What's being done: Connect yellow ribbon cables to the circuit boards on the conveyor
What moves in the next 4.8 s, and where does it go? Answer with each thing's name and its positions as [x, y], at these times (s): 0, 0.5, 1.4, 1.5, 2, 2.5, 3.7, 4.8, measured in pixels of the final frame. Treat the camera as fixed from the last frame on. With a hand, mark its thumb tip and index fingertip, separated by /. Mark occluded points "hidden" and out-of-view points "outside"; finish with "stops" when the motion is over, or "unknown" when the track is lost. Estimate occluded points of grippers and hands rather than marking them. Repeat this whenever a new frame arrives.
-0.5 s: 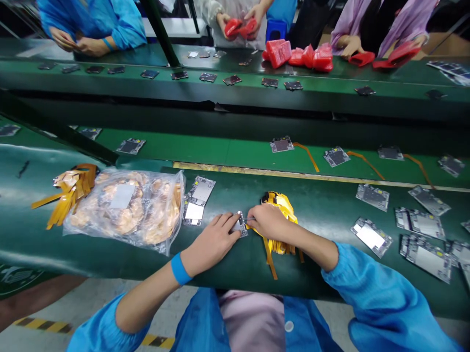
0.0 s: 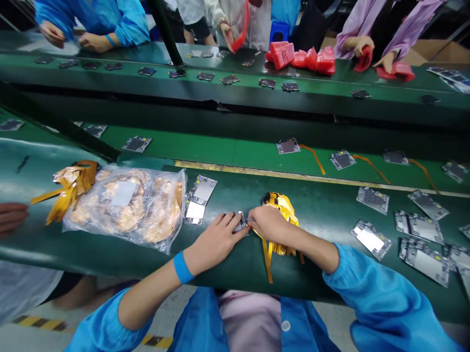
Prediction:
gray circuit board: [238, 224] [238, 224] [232, 222] [231, 208] [285, 144] stops
gray circuit board: [203, 189] [203, 189] [203, 189] [203, 189] [203, 189] [205, 188] [239, 225] [239, 223]
yellow ribbon cable: [265, 250] [269, 251] [261, 244] [262, 228] [312, 151] stops
yellow ribbon cable: hidden hidden [273, 229] [273, 229] [273, 229] [271, 233] [276, 252] [268, 247]
small black pick tool: hidden hidden [296, 210] [302, 212] [288, 225] hidden [264, 223] [258, 218]
left hand: [238, 237]/[249, 228] [237, 236]/[248, 228] [224, 232]/[237, 224] [223, 218]/[237, 209] [211, 172]/[207, 162] [209, 192]/[198, 181] [237, 234]/[247, 229] [237, 232]/[239, 230]
right hand: [251, 222]/[253, 226] [247, 222]/[248, 225] [289, 209]/[287, 212] [293, 212]/[292, 213] [284, 225]/[279, 227] [270, 212]/[265, 214] [262, 226]/[262, 229] [255, 219]/[254, 223]

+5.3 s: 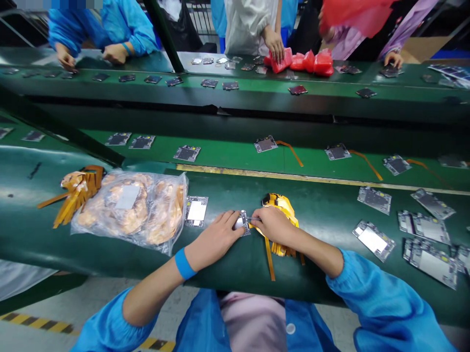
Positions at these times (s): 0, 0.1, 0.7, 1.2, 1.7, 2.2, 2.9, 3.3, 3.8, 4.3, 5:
gray circuit board: [240, 224] [240, 224] [239, 222] [240, 222] [237, 223] [258, 171] [299, 146] stops
gray circuit board: [187, 154] [187, 154] [187, 154] [187, 154] [187, 154] [187, 154] [217, 155] [219, 155] [222, 153] [233, 184] [240, 225]
yellow ribbon cable: [268, 247] [268, 247] [265, 249] [268, 251] [267, 245] [289, 187] [330, 151] stops
yellow ribbon cable: hidden hidden hidden hidden hidden hidden hidden hidden hidden [280, 224] [270, 249]
small black pick tool: [257, 220] [257, 220] [255, 221] [262, 219] [270, 215] [291, 211] [291, 212] [289, 211] [296, 212] [295, 211] [263, 219]
left hand: [238, 233]/[242, 231] [237, 233]/[244, 231] [238, 234]/[251, 227] [239, 234]/[250, 228] [229, 232]/[235, 227] [242, 183]/[250, 175] [208, 164]/[219, 150] [212, 163]/[218, 154] [215, 162]/[217, 154] [223, 193]/[232, 183] [236, 235]/[246, 228]
right hand: [253, 222]/[253, 225] [253, 221]/[253, 224] [251, 224]/[252, 225] [251, 222]/[252, 224] [265, 221]/[267, 216] [285, 212]/[287, 216] [285, 214]/[287, 213] [287, 215]/[284, 210] [290, 214]/[290, 213] [285, 214]/[284, 216] [259, 222]/[259, 226]

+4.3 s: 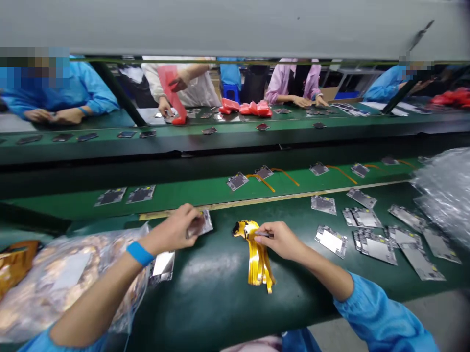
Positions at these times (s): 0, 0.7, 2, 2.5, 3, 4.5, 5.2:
gray circuit board: [201, 223] [208, 266] [205, 264] [203, 263] [204, 262] [227, 187] [227, 187]
gray circuit board: [141, 194] [141, 194] [141, 194] [141, 194] [141, 194] [189, 188] [198, 190]
yellow ribbon cable: [253, 250] [233, 286] [227, 281] [225, 284] [228, 284] [250, 184] [250, 184]
small black pick tool: [264, 234] [237, 250] [231, 253] [230, 254] hidden [254, 237] [261, 241]
left hand: [192, 234]/[201, 221] [211, 277]/[222, 266] [214, 276]/[217, 274] [215, 276]/[227, 262] [215, 277]/[225, 265] [193, 193]/[197, 177] [194, 198]/[201, 180]
right hand: [255, 239]/[255, 241] [234, 255]/[235, 259] [229, 256]/[229, 262] [228, 256]/[231, 260] [222, 259]/[225, 260] [252, 241]/[253, 242] [256, 244]/[259, 249]

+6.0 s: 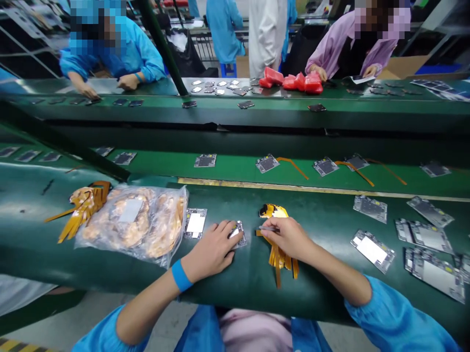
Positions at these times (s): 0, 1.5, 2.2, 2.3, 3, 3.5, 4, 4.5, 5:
gray circuit board: [235, 235] [230, 234] [223, 232] [223, 233] [224, 235] [221, 205] [208, 158] stops
gray circuit board: [205, 160] [205, 160] [205, 160] [205, 160] [205, 160] [205, 160] [242, 161] [248, 165] [237, 219]
yellow ribbon cable: [276, 254] [260, 254] [255, 255] [258, 255] [260, 256] [251, 216] [233, 153] stops
small black pick tool: [269, 229] [252, 226] [251, 228] [252, 228] [277, 224] [298, 220] [300, 225] [284, 220] [292, 221]
left hand: [231, 250]/[243, 235] [235, 246]/[241, 241] [236, 246]/[247, 235] [236, 247]/[247, 236] [234, 246]/[242, 238] [217, 214]/[227, 204] [234, 169]/[240, 158] [241, 176]/[247, 159] [226, 229]/[237, 210]
right hand: [262, 231]/[263, 235] [249, 230]/[249, 233] [249, 231]/[249, 234] [247, 228]/[250, 234] [251, 228]/[251, 232] [286, 217]/[286, 221] [292, 224]/[289, 228] [283, 223]/[280, 223] [287, 221]/[285, 223]

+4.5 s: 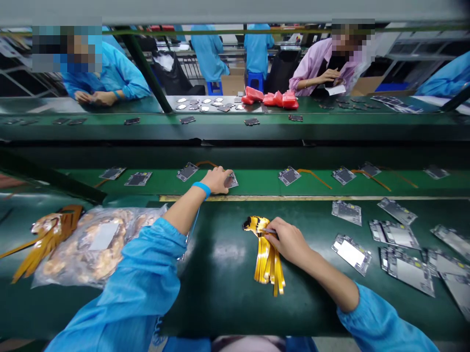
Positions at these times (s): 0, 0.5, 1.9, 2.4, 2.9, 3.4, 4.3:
gray circuit board: [229, 180] [214, 236] [213, 259] stops
yellow ribbon cable: hidden [259, 252] [251, 277] [250, 275] [250, 277] [252, 278] [248, 265]
small black pick tool: [269, 232] [277, 232] [243, 246] [242, 246] [240, 247] [252, 241] [272, 230]
left hand: [226, 189]/[231, 172] [210, 246]/[222, 225] [223, 270]/[224, 263] [224, 268]/[226, 263] [225, 266]/[235, 255] [225, 266]/[234, 257] [209, 268]/[217, 257]
right hand: [268, 235]/[266, 234] [272, 232]/[270, 234] [239, 250]/[238, 253] [238, 251]/[239, 255] [236, 250]/[238, 254] [235, 251]/[237, 252] [268, 234]/[267, 233]

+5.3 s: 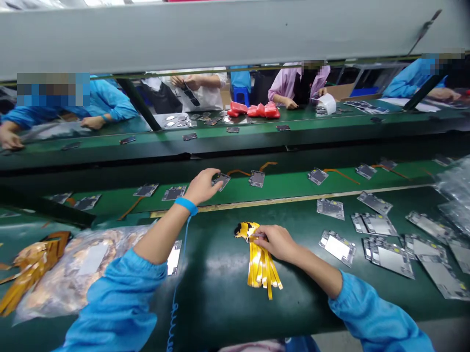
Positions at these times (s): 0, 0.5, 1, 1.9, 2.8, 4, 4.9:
gray circuit board: [173, 194] [184, 191] [186, 195] [215, 265] stops
yellow ribbon cable: hidden hidden [262, 269] [250, 280] [249, 281] stops
small black pick tool: [259, 238] [266, 239] [267, 242] [241, 249] [235, 253] stops
left hand: [221, 181]/[219, 171] [184, 200]/[187, 186] [185, 204]/[189, 185] [214, 280]/[221, 257] [214, 278]/[217, 273] stops
right hand: [257, 241]/[255, 240] [260, 241]/[262, 245] [259, 243]/[264, 250] [236, 255]/[240, 259] [232, 256]/[233, 262] stops

